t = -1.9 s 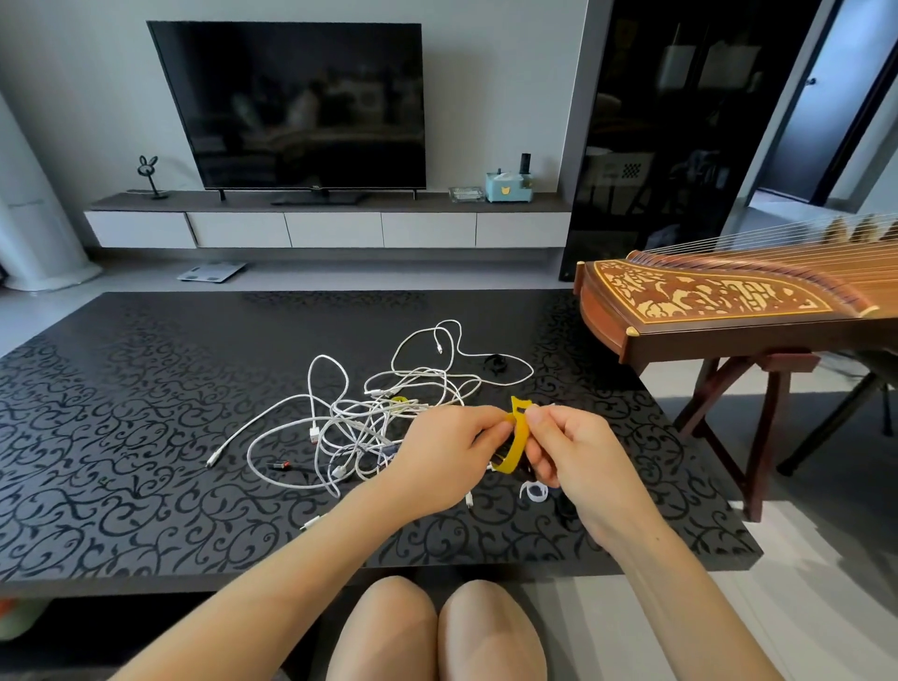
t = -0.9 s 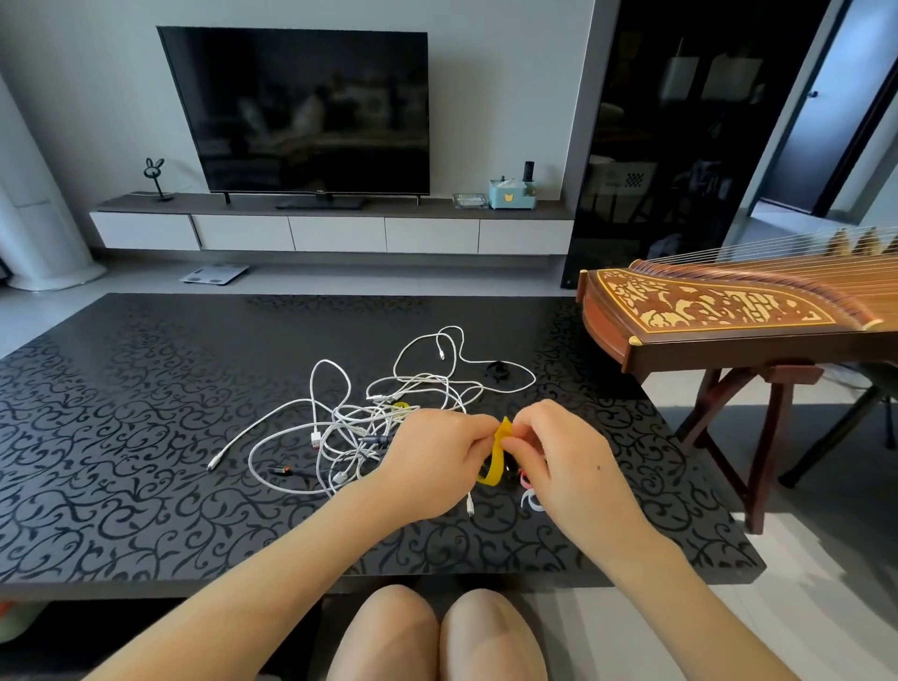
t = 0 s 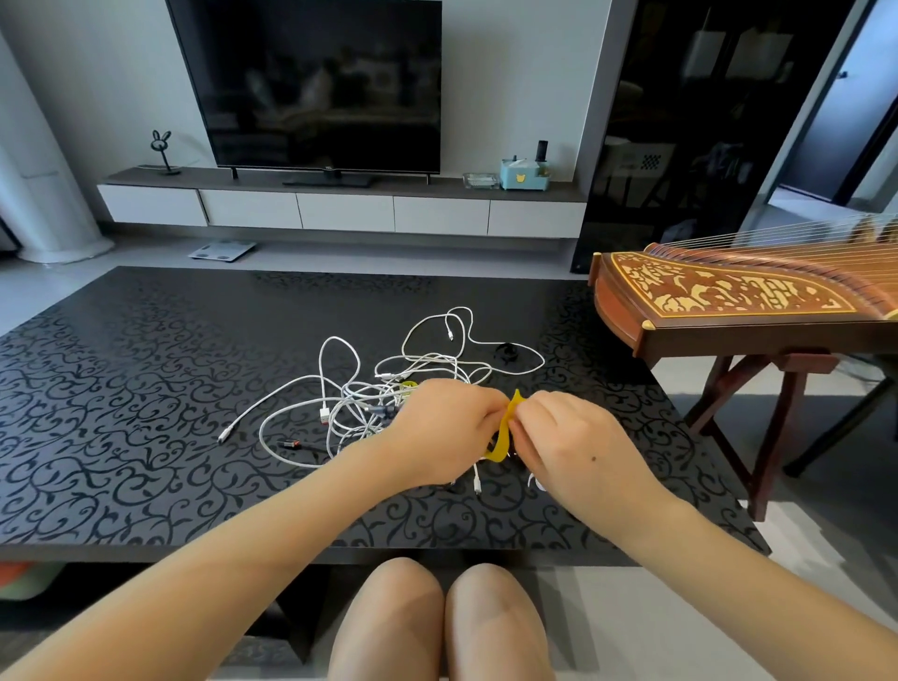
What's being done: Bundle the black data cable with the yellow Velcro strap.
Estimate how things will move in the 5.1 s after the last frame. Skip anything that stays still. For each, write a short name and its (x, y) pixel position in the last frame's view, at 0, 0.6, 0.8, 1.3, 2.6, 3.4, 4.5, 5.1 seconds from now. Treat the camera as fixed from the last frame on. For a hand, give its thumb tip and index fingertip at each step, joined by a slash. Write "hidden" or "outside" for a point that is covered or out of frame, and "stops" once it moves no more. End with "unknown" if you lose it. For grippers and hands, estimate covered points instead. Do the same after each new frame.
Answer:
black data cable: hidden hidden hidden hidden hidden hidden (436, 515) (521, 488)
yellow Velcro strap: (504, 430) (505, 441) (509, 430) (516, 414) (501, 455) (501, 481) (498, 467) (503, 467)
left hand: (500, 400)/(478, 427) (505, 407)/(476, 434) (500, 408)/(499, 432) (502, 413)/(509, 428) (479, 447)/(475, 449) (462, 488)/(480, 475) (486, 496)/(468, 514) (497, 508)/(475, 509)
right hand: (523, 428)/(534, 442) (511, 412)/(514, 422) (529, 398)/(536, 416) (546, 385)/(558, 401) (517, 432)/(525, 442) (503, 452)/(507, 454) (520, 424)/(528, 443) (504, 403)/(504, 414)

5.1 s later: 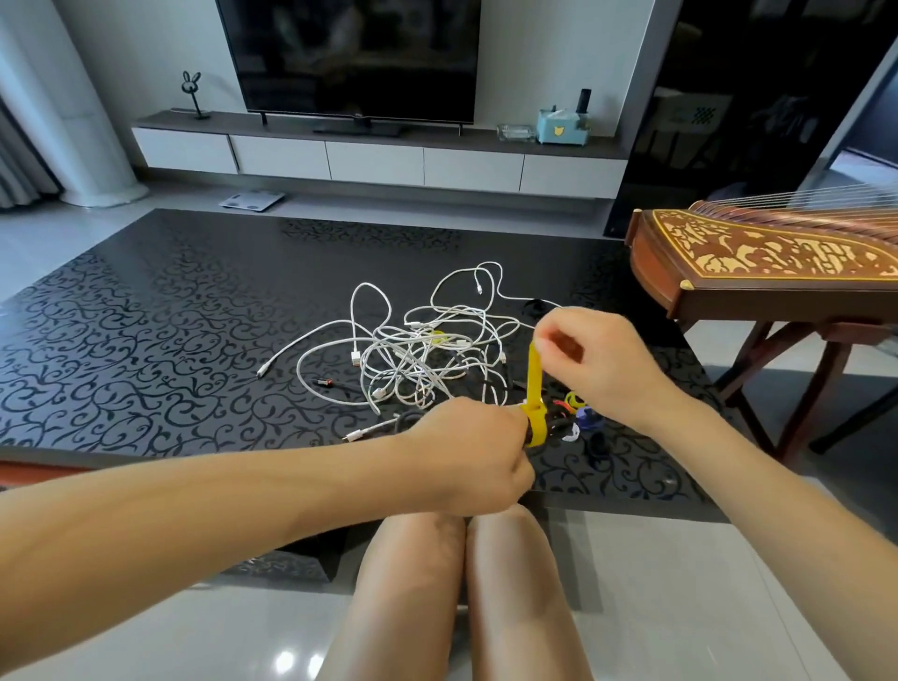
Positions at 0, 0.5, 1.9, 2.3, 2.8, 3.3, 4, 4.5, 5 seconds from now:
black data cable: (550, 425) hidden (500, 445) (527, 388) (561, 356) (591, 333) (591, 332) (583, 326) (572, 323)
yellow Velcro strap: (535, 404) (533, 376) (557, 376) (541, 389) (561, 366) (582, 355) (584, 365) (585, 363) (570, 356)
left hand: (526, 443)/(504, 443) (519, 384)/(504, 375) (555, 403)/(577, 439) (523, 391)/(509, 414) (545, 374)/(542, 353) (579, 359)/(563, 358) (574, 357)/(567, 354) (570, 341)/(565, 348) (545, 359)/(561, 341)
right hand: (539, 343)/(538, 355) (565, 401)/(552, 416) (570, 381)/(594, 408) (551, 394)/(565, 420) (573, 381)/(553, 403) (571, 370)/(577, 395) (584, 371)/(575, 393) (579, 363)/(566, 382) (570, 362)/(561, 383)

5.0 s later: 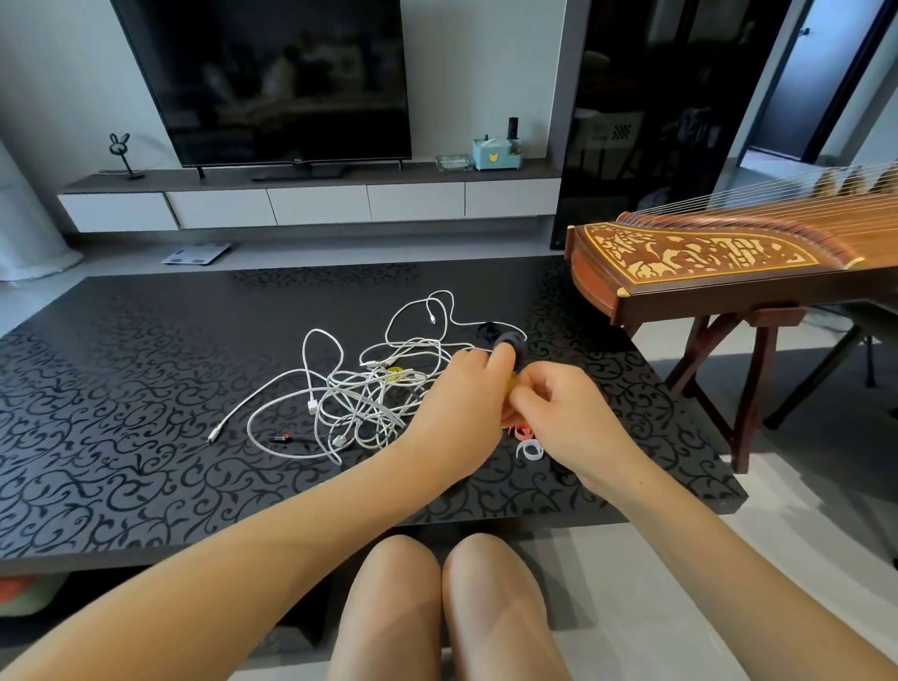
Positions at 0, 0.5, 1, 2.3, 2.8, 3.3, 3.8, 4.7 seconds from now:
black data cable: (509, 350) (482, 421) (466, 426) (436, 491) (491, 443) (458, 395) (463, 386) (504, 383)
yellow Velcro strap: (512, 382) (516, 374) (513, 373) hidden (512, 488) (461, 432) (467, 425) (506, 406)
yellow Velcro strap: hidden hidden hidden hidden (578, 419) (577, 424) (542, 385) (552, 367)
clump of multicolored Velcro straps: (545, 388) (545, 388) (545, 388) (545, 388) (545, 388) (545, 388) (529, 361) (538, 356)
coiled lime-yellow Velcro strap: hidden hidden (536, 415) (536, 415) (536, 415) (536, 415) (506, 394) (493, 410)
left hand: (490, 389)/(502, 368) (512, 358)/(511, 387) (490, 364)/(518, 402) (511, 468)/(510, 501) (499, 468)/(514, 452) (472, 369)/(469, 376) (495, 383)/(475, 379) (524, 379)/(514, 368)
right hand: (512, 389)/(507, 410) (524, 378)/(507, 397) (551, 386)/(541, 389) (529, 473)/(518, 438) (511, 496)/(512, 467) (577, 425)/(572, 417) (546, 395)/(545, 393) (550, 375)/(547, 372)

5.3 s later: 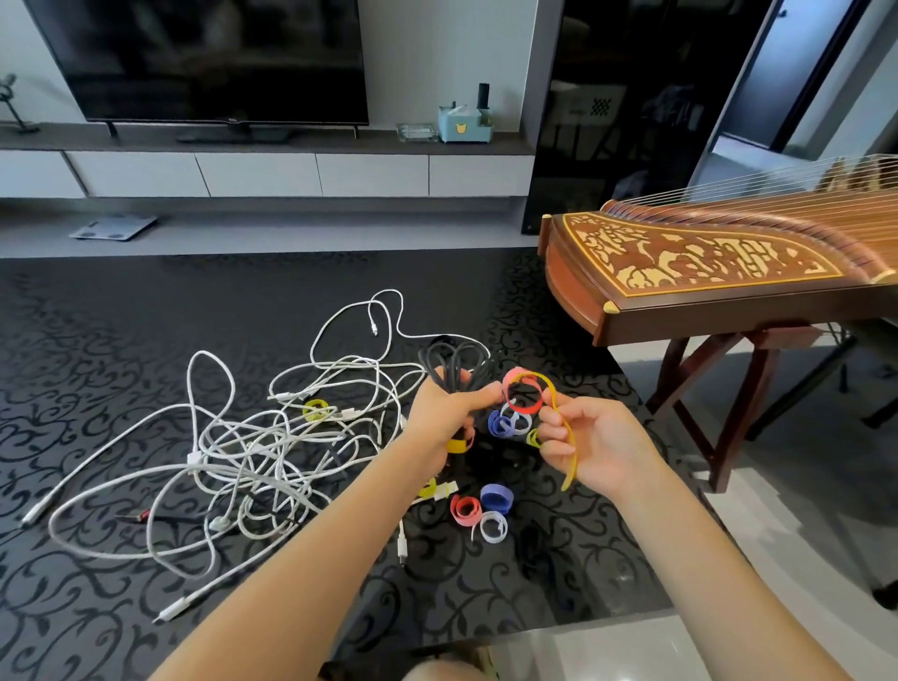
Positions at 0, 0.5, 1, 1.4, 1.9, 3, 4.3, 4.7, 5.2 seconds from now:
black data cable: (455, 376) (465, 375) (479, 377) (395, 442) (359, 541) (362, 490) (366, 517) (373, 511) (443, 533)
yellow Velcro strap: (457, 445) (460, 451) (412, 479) (349, 515) (271, 674) (296, 606) hidden hidden hidden
yellow Velcro strap: (558, 418) (590, 410) (556, 405) (551, 456) (436, 593) (410, 539) (449, 527) (447, 527) (471, 520)
clump of multicolored Velcro straps: (516, 411) (518, 430) (482, 475) stops
left hand: (500, 388)/(470, 385) (506, 411)/(482, 403) (504, 413)/(490, 395) (386, 363)/(449, 444) (356, 474)/(374, 540) (347, 416)/(364, 444) (432, 478)/(447, 513) (439, 483)/(451, 497) (444, 564)/(447, 493)
right hand: (549, 420)/(543, 402) (573, 414)/(568, 394) (554, 414)/(549, 406) (537, 438)/(528, 453) (397, 551)/(391, 567) (423, 563)/(426, 530) (438, 477)/(436, 427) (460, 469)/(423, 463) (490, 461)/(512, 494)

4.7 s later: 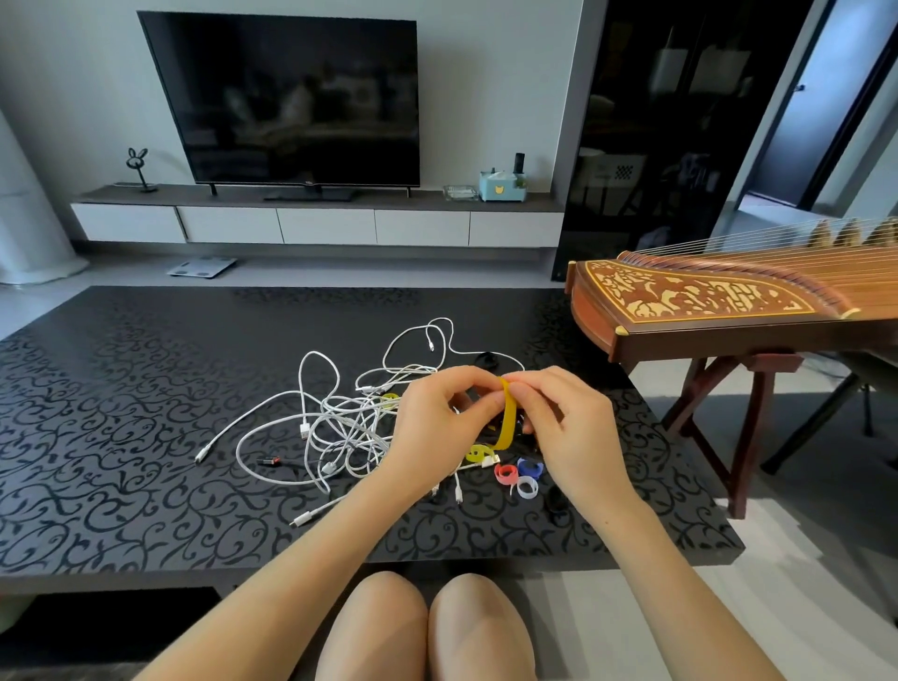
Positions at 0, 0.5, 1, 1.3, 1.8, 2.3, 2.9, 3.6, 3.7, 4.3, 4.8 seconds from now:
black data cable: (470, 402) (505, 421) (499, 447) (495, 463) (488, 492) (478, 478) (460, 475) (500, 415) (502, 404) (514, 394) (509, 387)
yellow Velcro strap: hidden hidden hidden hidden (462, 528) (461, 516) (441, 519) hidden hidden hidden hidden
yellow Velcro strap: (508, 414) (520, 414) (491, 435) (510, 451) (516, 442) (504, 440) (473, 445) (490, 432) (491, 425) (502, 419) (503, 412)
left hand: (504, 391)/(512, 392) (506, 432)/(506, 405) (478, 422)/(452, 442) (476, 480)/(490, 474) (511, 460)/(539, 500) (503, 462)/(510, 465) (471, 459)/(493, 474) (482, 439)/(474, 437) (477, 434)/(474, 422) (476, 426)/(482, 420) (487, 424)/(484, 433)
right hand: (516, 382)/(497, 378) (532, 375)/(543, 402) (537, 440)/(534, 445) (531, 407)/(533, 419) (543, 390)/(531, 405) (525, 413)/(521, 428) (475, 440)/(476, 473) (510, 438)/(509, 464) (513, 435)/(506, 460) (514, 430)/(504, 458) (520, 423)/(521, 451)

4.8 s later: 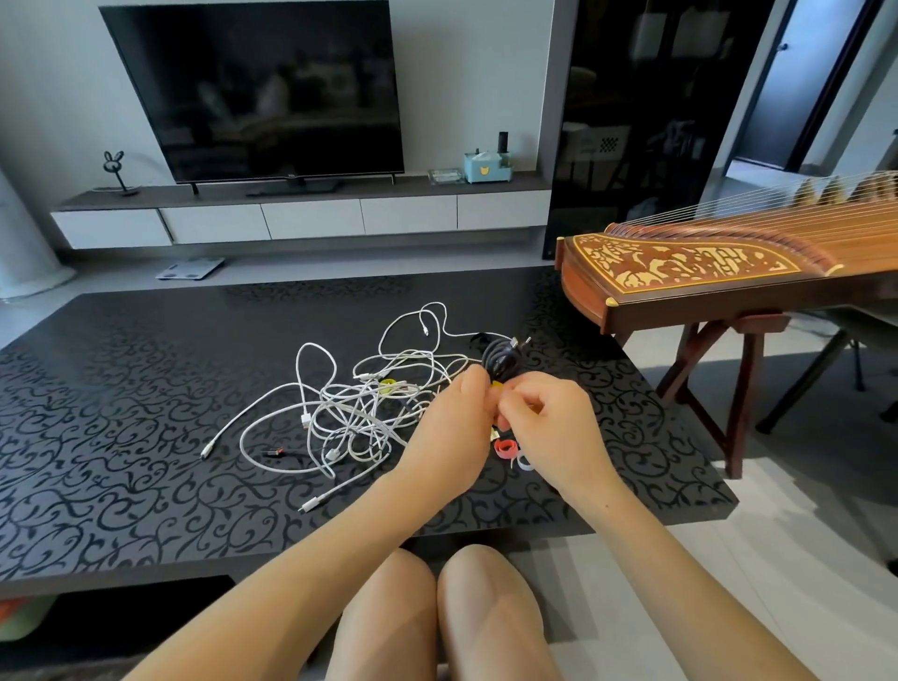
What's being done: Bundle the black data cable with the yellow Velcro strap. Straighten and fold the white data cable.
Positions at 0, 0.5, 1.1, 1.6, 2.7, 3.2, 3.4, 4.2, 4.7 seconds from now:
black data cable: (501, 361) (494, 350) (483, 383) (547, 495) (380, 422) (183, 451) (195, 482) hidden hidden
yellow Velcro strap: hidden hidden (456, 428) hidden (393, 390) (184, 429) hidden hidden hidden
yellow Velcro strap: (497, 385) (494, 378) (505, 375) (522, 472) (377, 444) (232, 446) (187, 447) hidden hidden
white data cable: (309, 404) (309, 404) (309, 404) (309, 404) (309, 404) (309, 404) (309, 404) (319, 289) (328, 194)
left hand: (481, 398)/(480, 406) (472, 378)/(477, 384) (485, 362)/(488, 392) (519, 464)/(499, 490) (383, 420)/(398, 429) (189, 453)/(176, 460) (189, 465)/(175, 475) (300, 204)/(320, 207) (274, 16)/(301, 22)
right hand: (513, 395)/(516, 421) (509, 383)/(508, 408) (544, 394)/(528, 405) (512, 429)/(501, 392) (385, 439)/(383, 432) (381, 448)/(374, 450) (382, 456)/(372, 446) (412, 297)/(429, 249) (381, 208)/(387, 186)

